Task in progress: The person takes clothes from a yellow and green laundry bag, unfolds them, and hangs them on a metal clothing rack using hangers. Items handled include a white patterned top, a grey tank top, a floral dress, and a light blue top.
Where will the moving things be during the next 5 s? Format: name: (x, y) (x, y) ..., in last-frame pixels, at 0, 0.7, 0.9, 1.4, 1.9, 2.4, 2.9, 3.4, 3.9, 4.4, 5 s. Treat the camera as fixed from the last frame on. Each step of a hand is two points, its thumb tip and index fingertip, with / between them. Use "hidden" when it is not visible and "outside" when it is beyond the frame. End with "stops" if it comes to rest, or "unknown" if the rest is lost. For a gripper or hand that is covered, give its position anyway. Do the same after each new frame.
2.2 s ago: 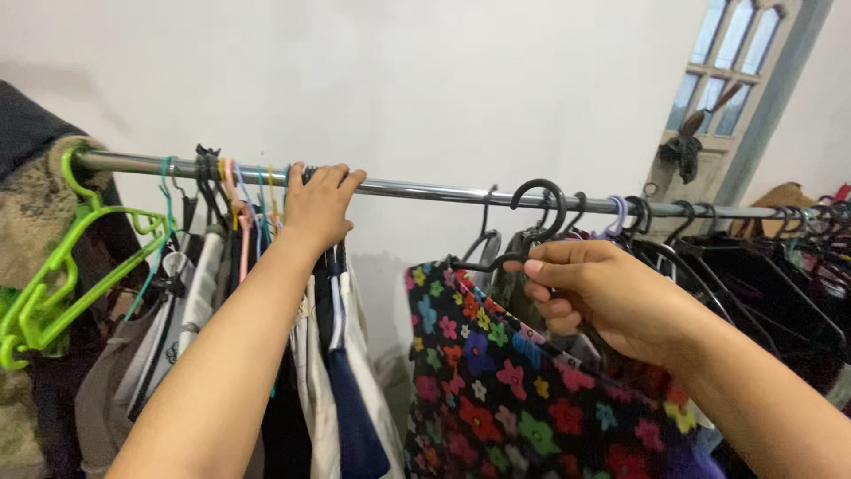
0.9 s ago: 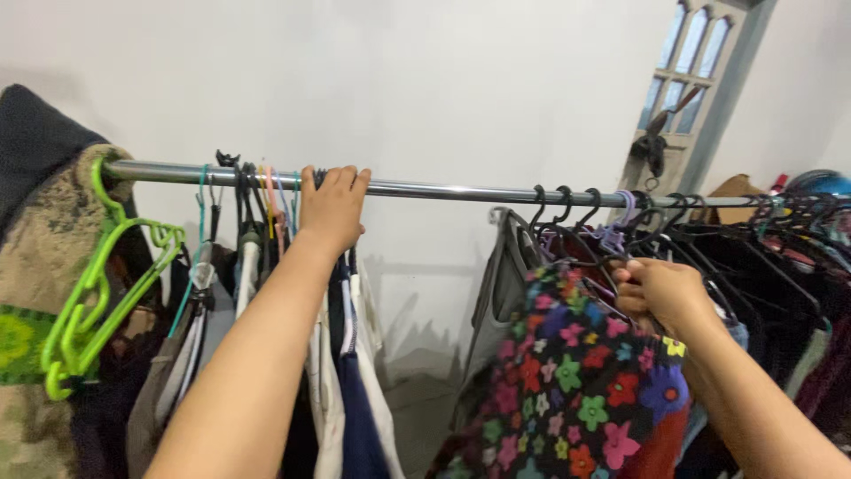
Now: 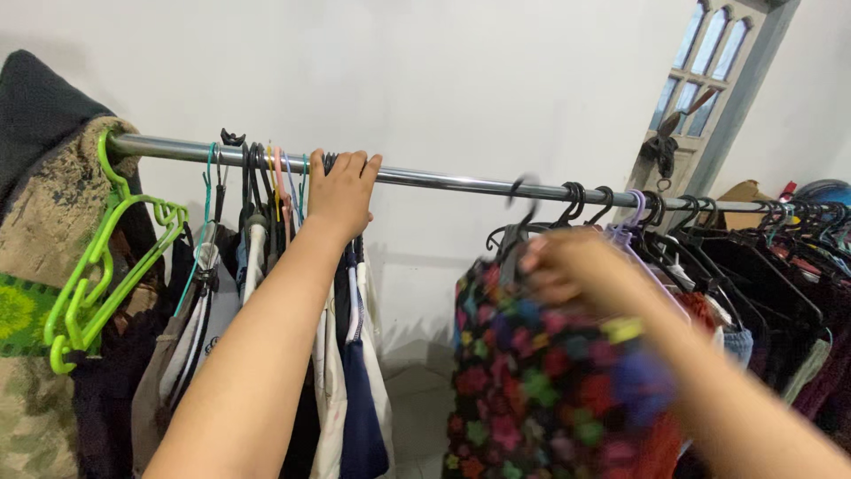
floral dress on black hanger: (545, 373) (489, 319) (472, 329) (454, 340) outside stops
left hand: (367, 217)/(375, 155) (368, 217)/(377, 154) (369, 218)/(380, 155) (389, 215)/(382, 157) (732, 402)/(732, 371) outside outside outside outside outside outside
right hand: (534, 260)/(528, 278) (492, 194)/(488, 193) (469, 216)/(466, 217) (509, 269)/(507, 249) outside/(801, 463) outside outside outside outside outside outside

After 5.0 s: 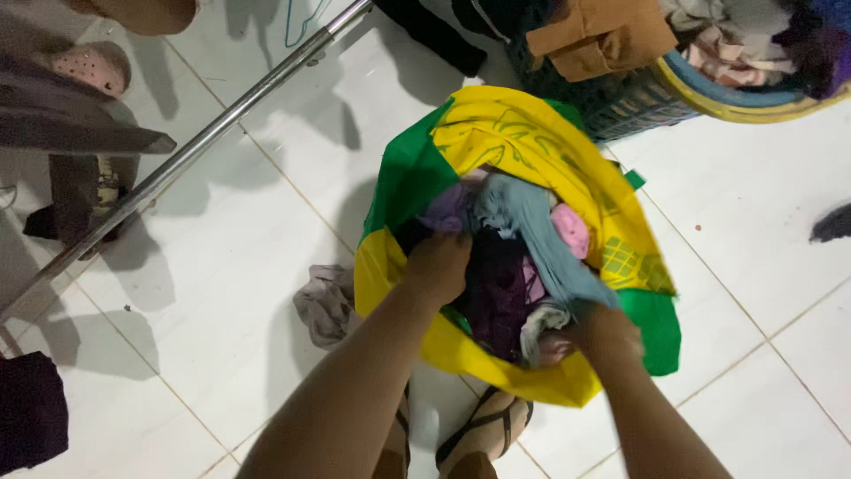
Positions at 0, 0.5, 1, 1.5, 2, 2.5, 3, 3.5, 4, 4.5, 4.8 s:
light blue top: (545, 246) (760, 399) hidden hidden hidden hidden hidden hidden hidden hidden hidden
left hand: (466, 259)/(474, 241) (597, 349)/(598, 268) unknown
right hand: (570, 330)/(587, 320) outside unknown

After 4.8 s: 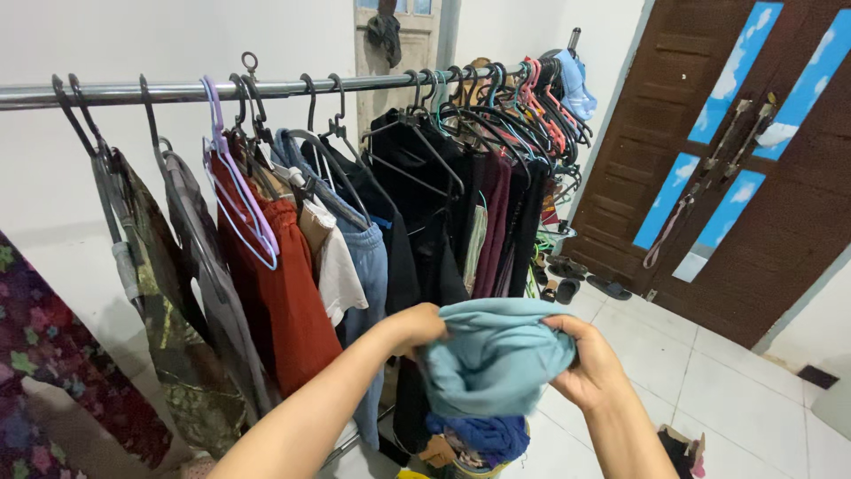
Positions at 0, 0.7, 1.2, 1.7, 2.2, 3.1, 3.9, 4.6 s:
light blue top: (495, 357) (505, 335) (501, 330) (491, 333) (499, 343) (473, 356) (243, 408) outside
left hand: (446, 331)/(452, 330) (455, 297)/(480, 311) (420, 312)/(431, 316) (417, 277)/(432, 276) (436, 279)/(451, 280) (380, 255)/(376, 225) (40, 310)/(46, 282) outside
right hand: (542, 323)/(526, 320) (607, 295)/(564, 291) (574, 390)/(563, 381) (598, 337)/(572, 315) (611, 309)/(612, 298) (609, 283)/(605, 258) (404, 312)/(388, 282) (227, 225)/(240, 213)

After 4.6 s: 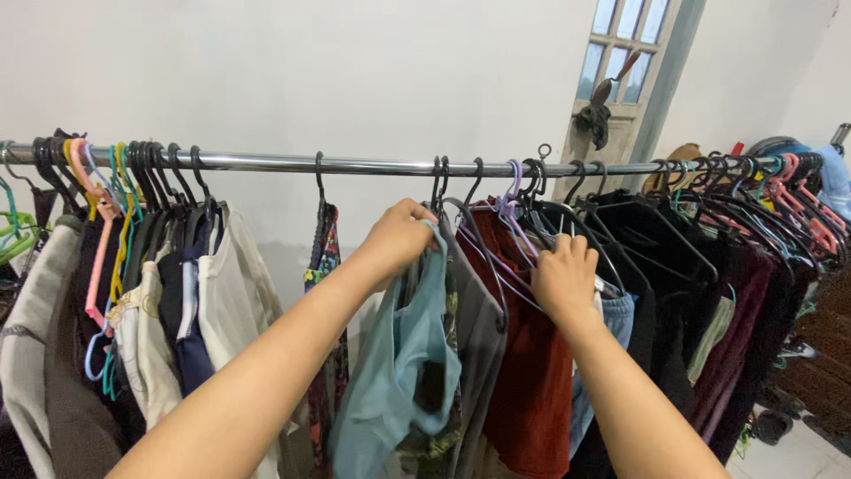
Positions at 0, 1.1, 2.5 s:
light blue top: (396, 366) (576, 382) outside
purple plastic hanger: (521, 253) outside outside
left hand: (425, 229)/(431, 223) (654, 232)/(661, 227) (807, 440)/(825, 436)
right hand: (537, 271)/(546, 263) outside outside

